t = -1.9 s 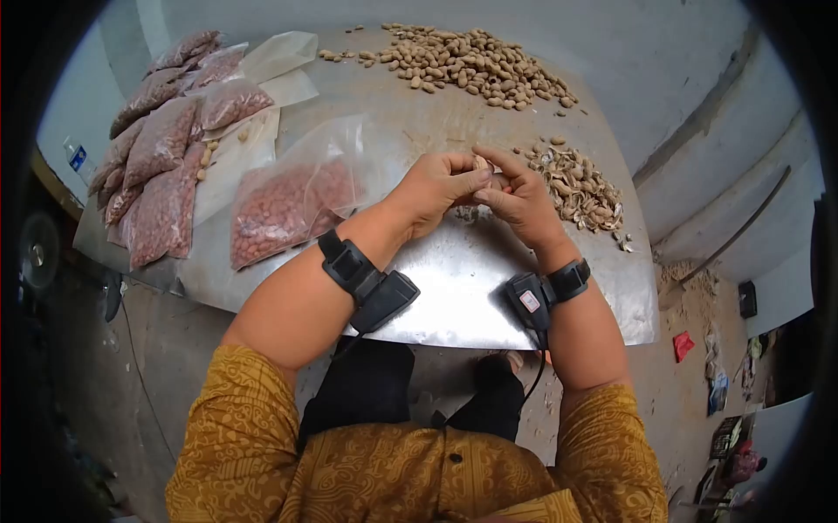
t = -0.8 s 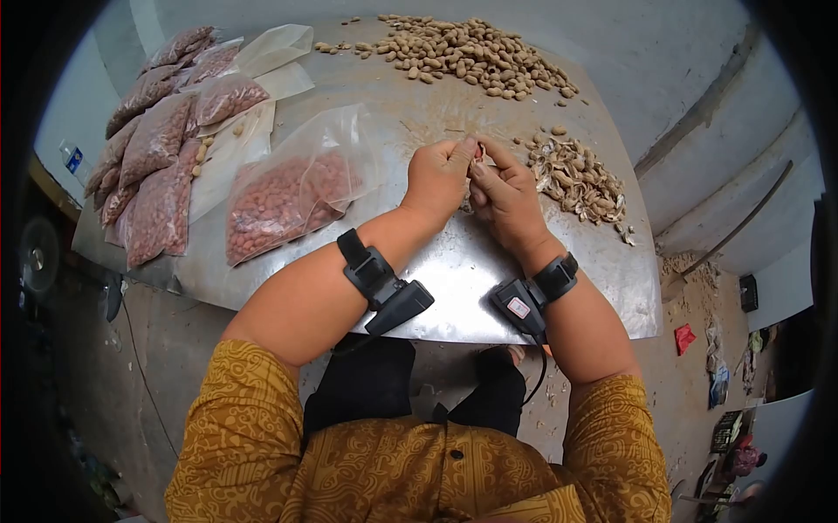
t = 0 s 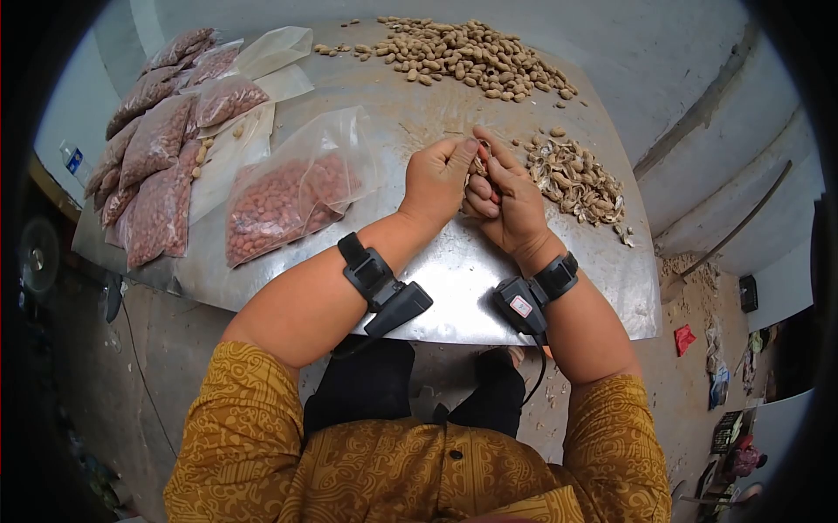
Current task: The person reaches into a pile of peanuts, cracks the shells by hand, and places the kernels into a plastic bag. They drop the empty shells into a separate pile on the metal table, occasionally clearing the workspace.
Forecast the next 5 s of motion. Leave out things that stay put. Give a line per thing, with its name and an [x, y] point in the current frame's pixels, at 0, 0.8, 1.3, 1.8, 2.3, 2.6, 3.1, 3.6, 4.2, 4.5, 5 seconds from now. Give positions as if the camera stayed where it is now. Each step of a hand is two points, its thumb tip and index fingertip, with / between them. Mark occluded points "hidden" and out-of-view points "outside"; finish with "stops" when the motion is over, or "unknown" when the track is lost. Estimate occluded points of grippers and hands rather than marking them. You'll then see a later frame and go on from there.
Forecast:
peanut pod: [478, 160] [499, 156] [496, 153] [514, 180] hidden hidden hidden hidden hidden hidden hidden
handful of red peanut kernels: [494, 195] [502, 187] [502, 189] [513, 181] [522, 174] [489, 190] hidden hidden hidden hidden hidden
left hand: [475, 141]/[486, 162] [492, 161]/[494, 149] [488, 157]/[492, 148] [462, 183]/[448, 174] [463, 169]/[457, 168] [477, 164]/[476, 155] [506, 273]/[527, 233] [493, 290]/[525, 254] [437, 247]/[450, 224] stops
right hand: [492, 158]/[474, 133] [502, 158]/[494, 160] [499, 154]/[488, 144] [574, 138]/[563, 137] [531, 142]/[511, 144] [490, 154]/[471, 159] [408, 132]/[405, 139] [388, 93]/[385, 98] [449, 66]/[441, 37] [405, 59]/[399, 37] [406, 70]/[409, 59]

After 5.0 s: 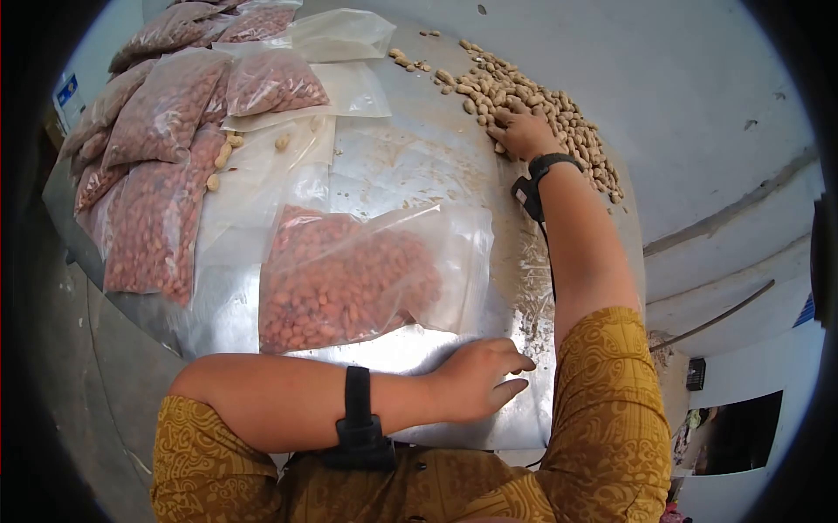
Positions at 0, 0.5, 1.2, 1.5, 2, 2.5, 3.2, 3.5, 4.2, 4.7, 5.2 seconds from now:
batch of unshelled peanuts: [508, 120] [520, 186] [527, 242] [527, 242] [532, 292] [526, 291] [526, 291] [527, 292] [531, 298] [543, 282] [535, 276]
left hand: [520, 385]/[529, 367] [516, 385]/[527, 366] [515, 382]/[525, 365] [515, 384]/[528, 366] [514, 384]/[525, 369] [511, 387]/[524, 372] [511, 387]/[523, 375] [515, 388]/[525, 374] [517, 366]/[543, 349] [514, 347]/[541, 296] [509, 348]/[544, 309]
right hand: [494, 129]/[496, 115] [506, 177]/[502, 157] [547, 136]/[557, 122] [537, 155]/[548, 138] [527, 238]/[525, 213] [511, 129]/[513, 106] [488, 177]/[486, 158] [498, 214]/[487, 182] [497, 240]/[490, 190] [580, 209]/[568, 182] [573, 232]/[561, 201]

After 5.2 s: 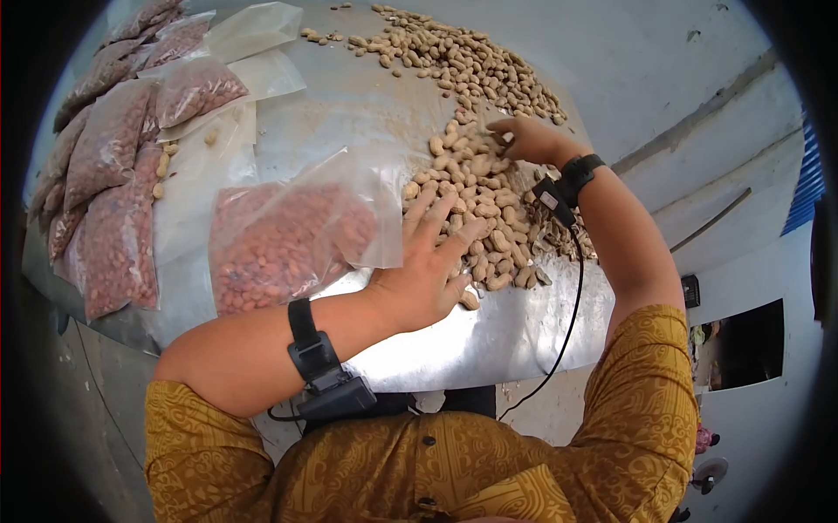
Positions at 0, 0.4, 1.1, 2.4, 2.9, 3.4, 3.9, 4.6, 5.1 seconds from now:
left hand: [457, 273]/[480, 224] [456, 276]/[478, 227] [454, 278]/[479, 228] [459, 280]/[480, 228] [459, 282]/[478, 230] [456, 284]/[478, 234] [459, 285]/[481, 233] [459, 284]/[482, 233] [462, 279]/[483, 243]
right hand: [510, 153]/[491, 127] [542, 195]/[541, 187] [535, 200]/[529, 190] [542, 120]/[530, 89] [522, 132]/[494, 103] [528, 167]/[504, 136] [544, 234]/[533, 220] [563, 260]/[555, 246] [544, 243]/[541, 235]

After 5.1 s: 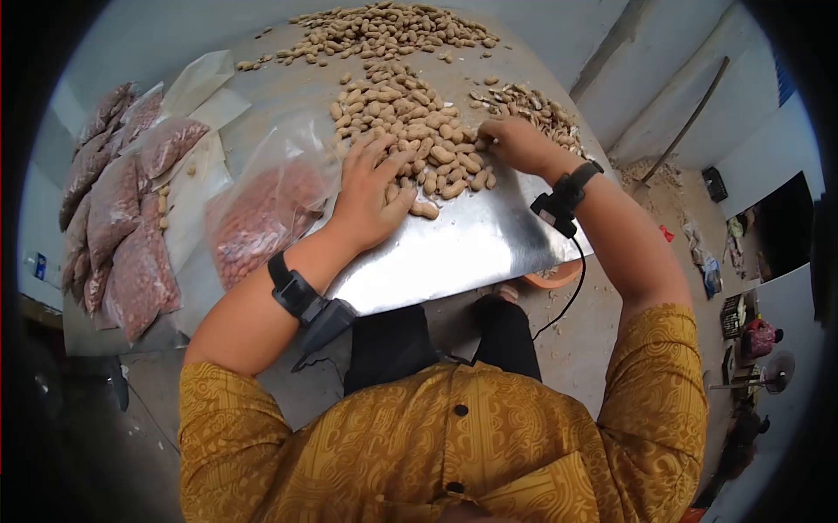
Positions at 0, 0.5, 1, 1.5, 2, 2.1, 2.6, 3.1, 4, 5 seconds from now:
batch of unshelled peanuts: [409, 131] [410, 130] [412, 137] [415, 136] [410, 134] [414, 137] [419, 109] stops
peanut pod: hidden hidden hidden hidden hidden hidden [457, 104] [416, 120] [421, 134] [420, 123]
left hand: [406, 192]/[409, 155] [425, 214]/[394, 142] [409, 150]/[373, 106] [388, 104]/[360, 86] [363, 102]/[343, 89] [368, 97]/[352, 83] [422, 129]/[409, 105] [418, 130]/[412, 111] [421, 136]/[420, 132] [414, 121]/[424, 128]
right hand: [490, 144]/[484, 138] [497, 175]/[488, 156] [485, 152]/[474, 137] [471, 129]/[465, 121] [469, 108]/[456, 97] [471, 110]/[459, 99] [459, 102]/[450, 94] [423, 116]/[416, 109] [427, 144]/[411, 121] [426, 136]/[414, 115]

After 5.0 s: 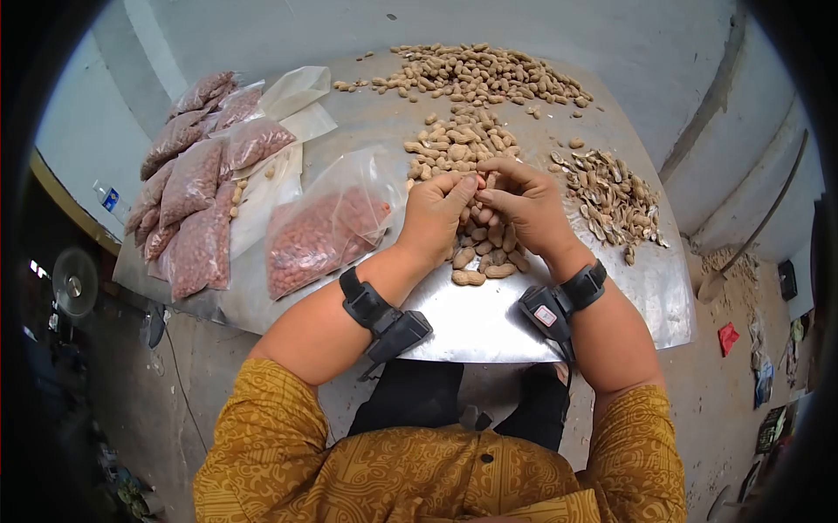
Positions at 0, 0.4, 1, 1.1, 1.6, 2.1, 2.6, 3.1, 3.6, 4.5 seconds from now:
peanut pod: hidden hidden hidden hidden [530, 219] [504, 202] [481, 183] stops
left hand: [472, 177]/[484, 187] [462, 175]/[478, 174] [461, 172]/[480, 190] [461, 170]/[483, 183] [446, 166]/[466, 166] [469, 177]/[479, 171] [487, 191]/[487, 180] [485, 191]/[486, 184] [485, 188]/[478, 189] [461, 176]/[478, 186]
right hand: [483, 196]/[475, 171] [484, 193]/[480, 165] [485, 191]/[474, 172] [498, 179]/[488, 162] [538, 217]/[543, 206] [508, 205]/[512, 198] [492, 192]/[488, 183] [490, 196]/[482, 189] [491, 198]/[488, 196] [483, 196]/[479, 181]

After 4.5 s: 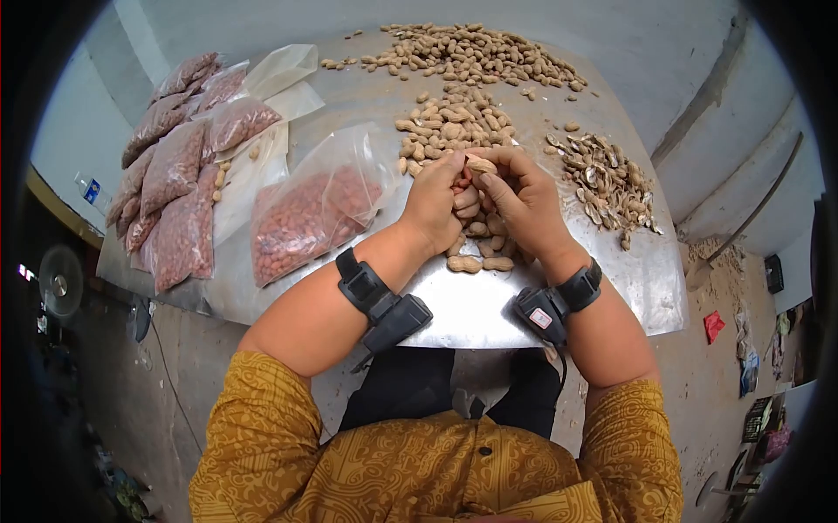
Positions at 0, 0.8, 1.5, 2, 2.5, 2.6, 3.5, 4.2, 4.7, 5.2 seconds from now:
peanut pod: [479, 165] [574, 151] hidden hidden hidden hidden hidden hidden hidden hidden
peanut pod: hidden hidden hidden hidden hidden hidden [507, 179] [504, 172] [536, 163] hidden
left hand: [460, 155]/[478, 166] [466, 158]/[478, 143] [464, 156]/[474, 144] unknown
right hand: [484, 176]/[479, 160] [581, 144]/[575, 129] [520, 213]/[516, 200] [519, 213]/[517, 204] [550, 173]/[547, 163] [578, 151]/[576, 138] [511, 189]/[510, 163] [518, 181]/[516, 158] [544, 167]/[546, 152] [530, 167]/[523, 151]

